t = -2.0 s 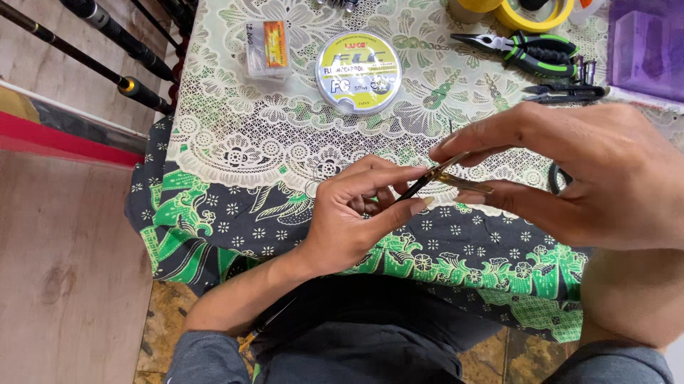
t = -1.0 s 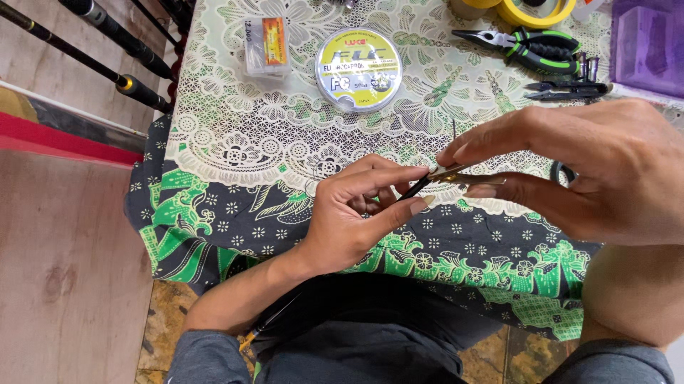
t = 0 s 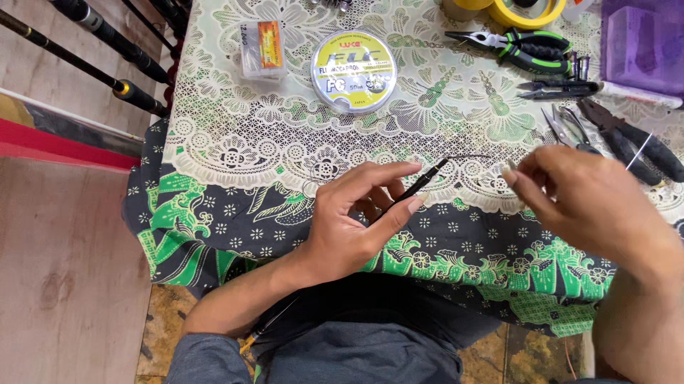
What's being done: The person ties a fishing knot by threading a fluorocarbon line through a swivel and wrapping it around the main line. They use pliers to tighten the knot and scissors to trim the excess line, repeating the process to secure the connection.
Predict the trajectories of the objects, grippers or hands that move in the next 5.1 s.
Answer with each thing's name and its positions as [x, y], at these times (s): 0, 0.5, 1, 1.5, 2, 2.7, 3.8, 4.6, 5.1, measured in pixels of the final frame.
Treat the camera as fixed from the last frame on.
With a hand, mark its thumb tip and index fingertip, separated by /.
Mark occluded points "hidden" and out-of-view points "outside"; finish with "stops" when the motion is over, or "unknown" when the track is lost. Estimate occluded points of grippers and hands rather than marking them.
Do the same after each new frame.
black fishing rod tip section: [420, 182] [428, 191] [424, 195] [427, 196] [436, 202] [429, 195] [432, 199] [441, 203] [433, 201]
gold metal clippers: [515, 158] [517, 195] stops
left hand: [418, 202]/[418, 169] [420, 212]/[427, 178] [425, 222]/[418, 191] [429, 226]/[407, 209] [422, 222]/[423, 221] [422, 218]/[419, 209] [427, 223]/[414, 212] [426, 220]/[425, 221] [435, 231]/[418, 209]
right hand: [507, 180]/[527, 186] [493, 201]/[497, 181] [477, 214]/[452, 199] [490, 225]/[488, 232] [496, 226]/[494, 231] [498, 231]/[496, 237] [497, 232]/[496, 240] [489, 222]/[490, 236] [477, 225]/[479, 239]

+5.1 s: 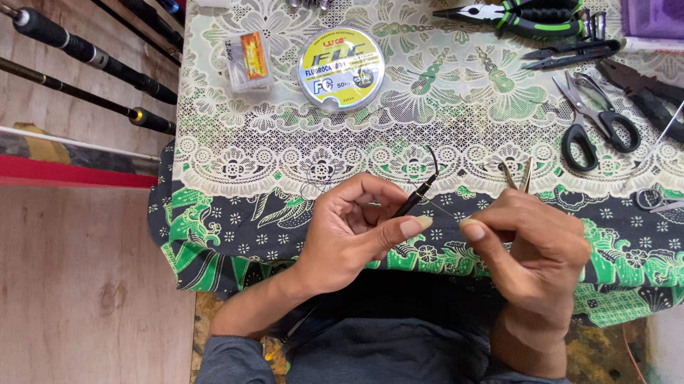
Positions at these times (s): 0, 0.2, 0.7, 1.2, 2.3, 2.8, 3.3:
left hand: [418, 227]/[402, 206] [419, 226]/[399, 206] [412, 221]/[404, 209] [424, 229]/[410, 212] [417, 214]/[411, 196] [416, 215]/[413, 206] [430, 219]/[424, 207]

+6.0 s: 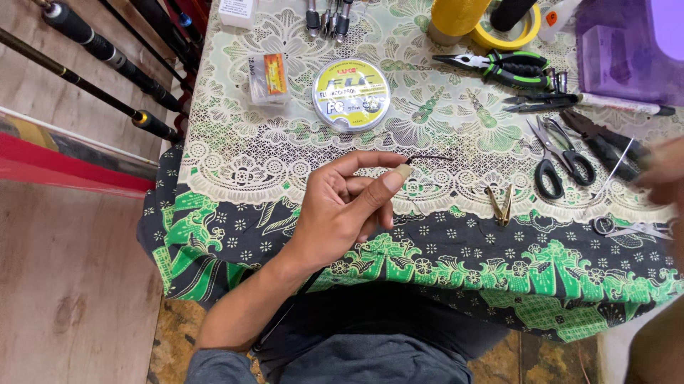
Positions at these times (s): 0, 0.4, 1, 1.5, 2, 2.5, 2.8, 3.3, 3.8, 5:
black fishing rod tip section: [400, 169] [413, 175] [444, 194] [443, 204] [436, 214] [436, 215] [434, 213] [434, 211] [434, 212] [421, 203]
thin fishing line: hidden hidden hidden [466, 222] [459, 225] [458, 225] [458, 224] [458, 224] [455, 223] [452, 218]
left hand: [400, 179]/[410, 167] [412, 186]/[420, 171] [441, 205]/[442, 173] [449, 224]/[442, 183] [442, 231]/[427, 197] [442, 235]/[434, 212] [442, 234]/[434, 210] [439, 226]/[437, 213] [432, 229]/[434, 215] [424, 219]/[425, 205]
right hand: outside/[639, 191] [667, 231]/[659, 207] [476, 225]/[452, 187] [466, 231]/[462, 235] [484, 236]/[493, 254] [483, 237]/[492, 258] [481, 237]/[490, 257] [480, 236]/[489, 256] [476, 232]/[484, 252] [479, 230]/[489, 250]

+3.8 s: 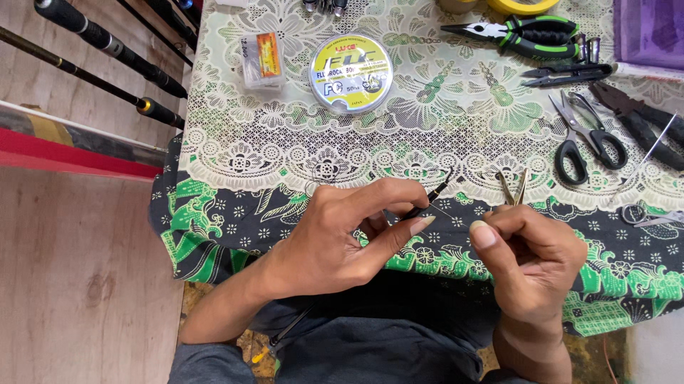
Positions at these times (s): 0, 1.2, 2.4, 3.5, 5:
black fishing rod tip section: [422, 205] [408, 195] [409, 194] [410, 198] [402, 199]
left hand: [421, 223]/[421, 209] [412, 212]/[411, 198] [407, 212]/[412, 196] [407, 215]/[406, 184] [415, 202]/[417, 192]
right hand: [476, 224]/[485, 246] [480, 222]/[491, 244] [474, 224]/[488, 249] [473, 225]/[488, 252] [433, 221]/[424, 205]

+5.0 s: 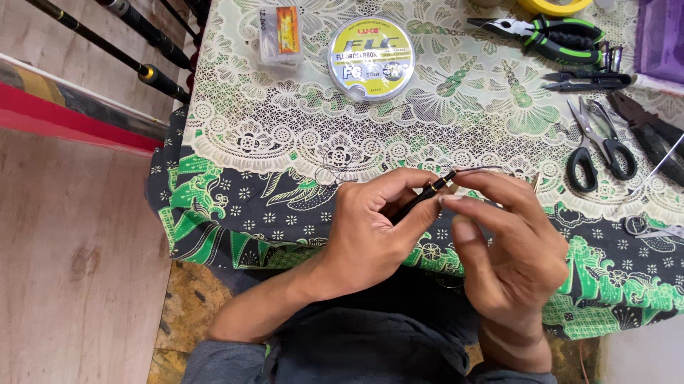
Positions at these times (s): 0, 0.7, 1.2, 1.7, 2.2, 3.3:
black fishing rod tip section: [425, 193] [422, 192] [406, 183] [353, 159] [336, 150] [324, 150]
thin white stick: [665, 158] [665, 158] [665, 158] [671, 156] [577, 118] [393, 98]
left hand: [440, 197]/[441, 187] [432, 197]/[435, 184] [429, 190]/[426, 180] [376, 163]/[364, 165] [359, 154]/[348, 154] [345, 152]/[337, 155]
right hand: [461, 218]/[450, 201] [451, 206]/[442, 193] [545, 191]/[542, 173] [648, 161]/[657, 179] [580, 126]/[577, 131] [402, 99]/[408, 102]

